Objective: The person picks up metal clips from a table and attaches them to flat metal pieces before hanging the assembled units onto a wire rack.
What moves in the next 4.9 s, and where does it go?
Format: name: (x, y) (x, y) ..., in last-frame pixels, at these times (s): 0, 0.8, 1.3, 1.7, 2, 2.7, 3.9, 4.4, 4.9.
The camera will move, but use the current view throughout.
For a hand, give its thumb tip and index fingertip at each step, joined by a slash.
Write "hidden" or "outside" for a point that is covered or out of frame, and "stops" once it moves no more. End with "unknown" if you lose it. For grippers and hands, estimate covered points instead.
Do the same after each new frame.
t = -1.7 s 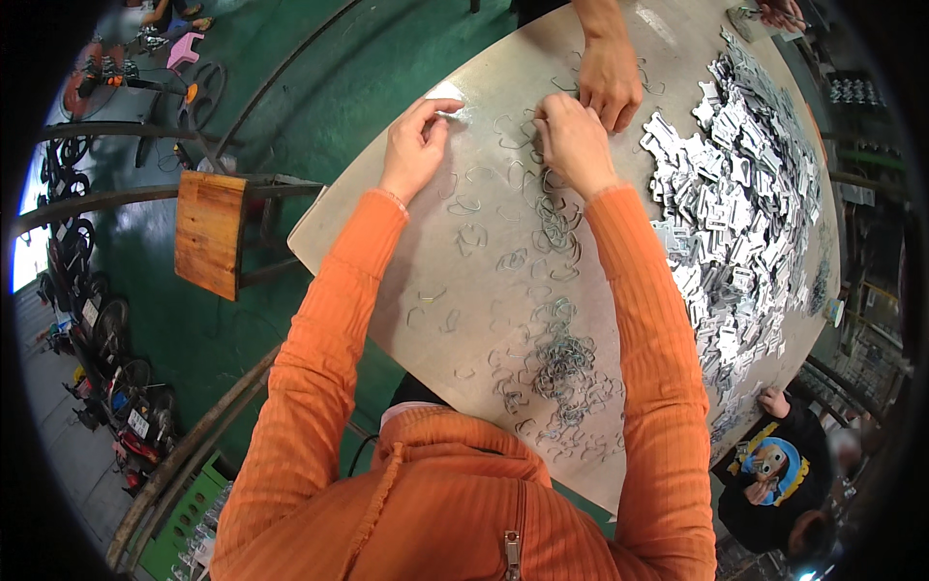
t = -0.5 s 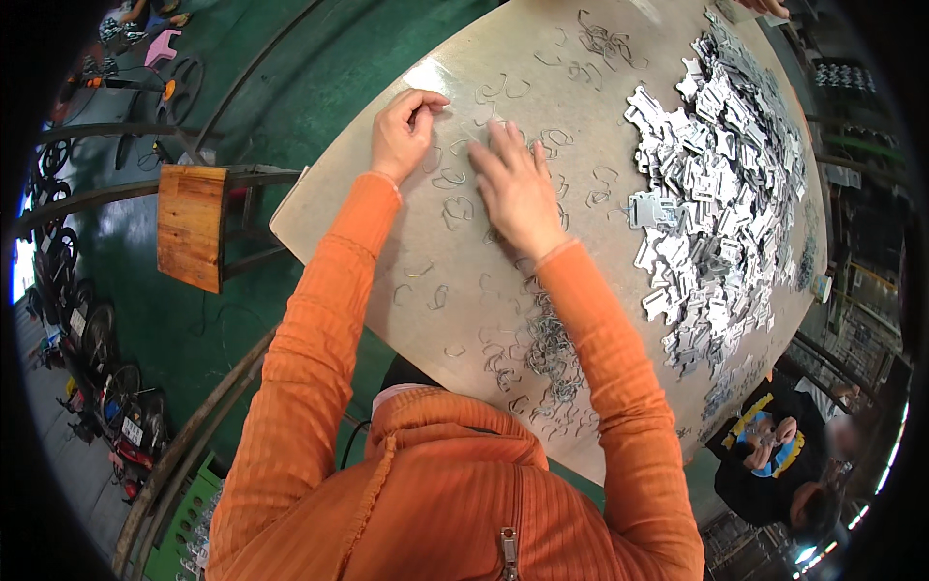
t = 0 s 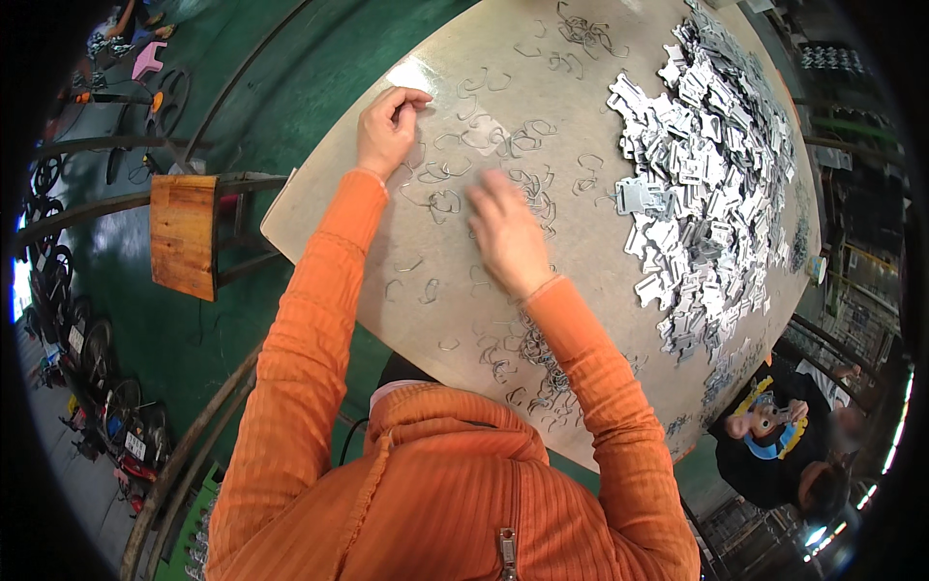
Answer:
small bunch of wire clips: hidden hidden hidden hidden hidden (559, 230) (568, 66) (566, 69) (560, 69)
right hand: (475, 219)/(469, 192) (521, 174)/(527, 173) (538, 223)/(535, 214) (575, 237)/(572, 227) (545, 242)/(539, 226) (566, 213)/(570, 210) (574, 72)/(582, 71) (595, 80)/(595, 78) (581, 71)/(587, 68)

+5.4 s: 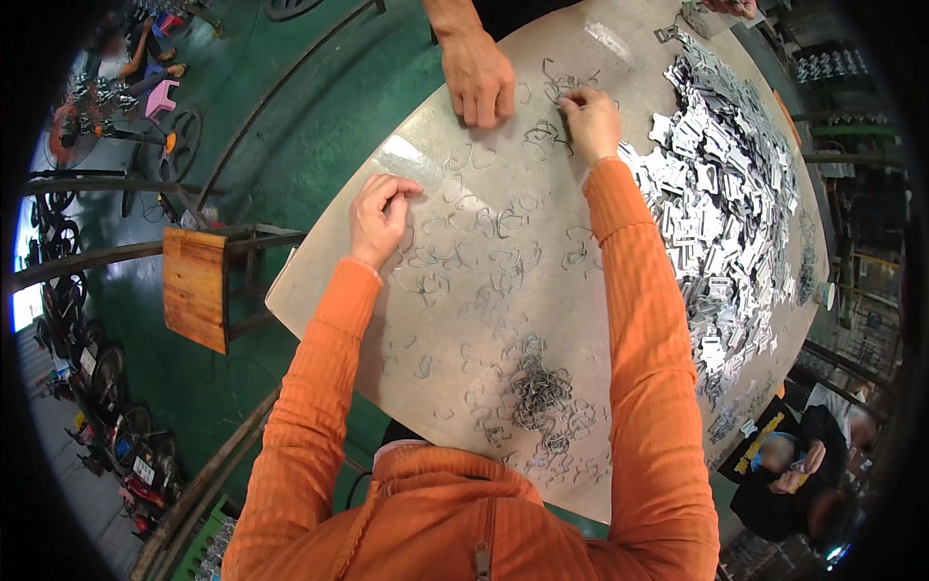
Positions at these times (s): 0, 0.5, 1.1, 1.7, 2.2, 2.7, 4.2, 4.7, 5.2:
right hand: (562, 99)/(567, 96) (542, 123)/(547, 121) (581, 267)/(583, 258) (572, 264)/(576, 260) (568, 167)/(571, 159) (573, 151)/(572, 144) (541, 252)/(541, 242) (532, 263)/(542, 254) (542, 269)/(548, 264)

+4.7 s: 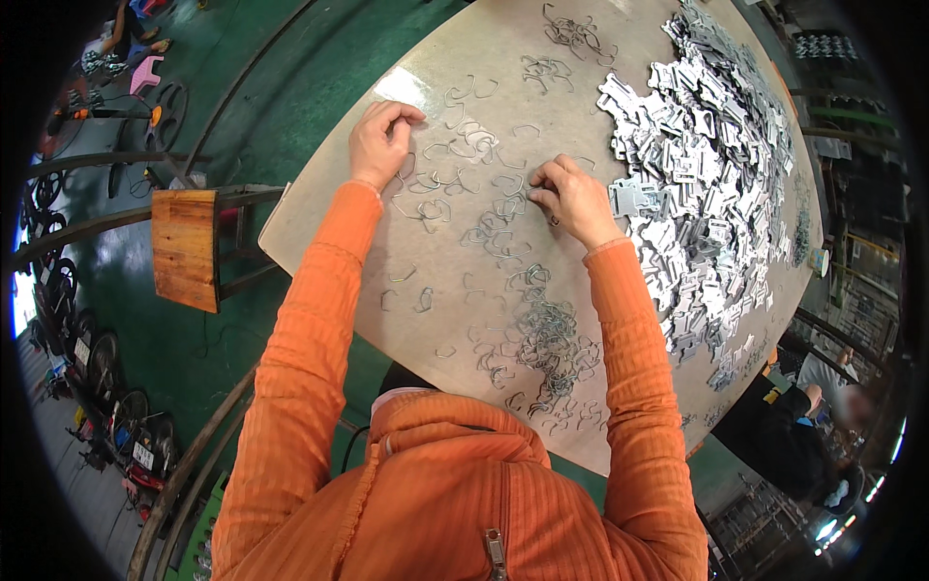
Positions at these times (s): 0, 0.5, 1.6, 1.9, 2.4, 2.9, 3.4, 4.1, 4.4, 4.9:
right hand: (533, 195)/(543, 185) (543, 202)/(549, 196) (524, 183)/(524, 173) (523, 219)/(527, 212) (534, 228)/(535, 222) (525, 225)/(523, 218) (542, 203)/(539, 199) (514, 210)/(525, 210) (479, 219)/(493, 218) (557, 91)/(563, 106)

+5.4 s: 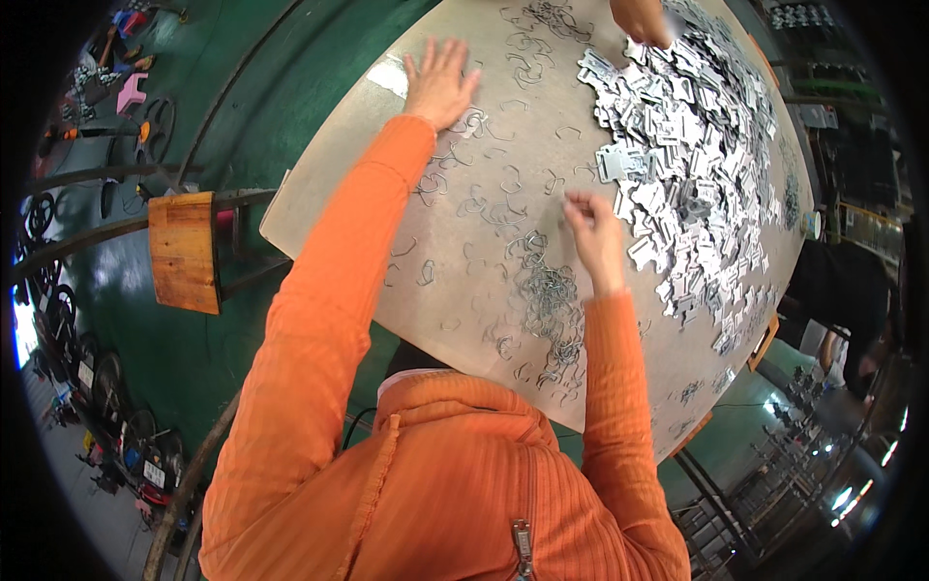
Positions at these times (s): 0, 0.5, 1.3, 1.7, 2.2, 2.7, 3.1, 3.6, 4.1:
flat metal plate: hidden hidden hidden (626, 239) (646, 357) (655, 339) (652, 343) (618, 359) (667, 350)
flat metal plate: hidden hidden hidden hidden hidden hidden hidden (635, 299) (707, 329)
curved wire clip: (563, 198) (561, 260) (592, 285) (666, 352) (671, 357) (673, 329) (672, 330) (631, 340) (687, 333)
left hand: (469, 69)/(461, 46) (455, 217)/(466, 211) (582, 277)/(581, 262) (627, 254)/(617, 232) (642, 358)/(643, 336) (649, 281)/(646, 264) (647, 223)/(651, 197) (635, 304)/(628, 280) (706, 328)/(703, 312)
right hand: (568, 206)/(571, 193) (568, 261)/(567, 252) (597, 293)/(594, 286) (664, 359)/(662, 354) (670, 363)/(667, 359) (676, 332)/(674, 331) (670, 336)/(669, 335) (631, 348)/(635, 346) (683, 340)/(690, 341)

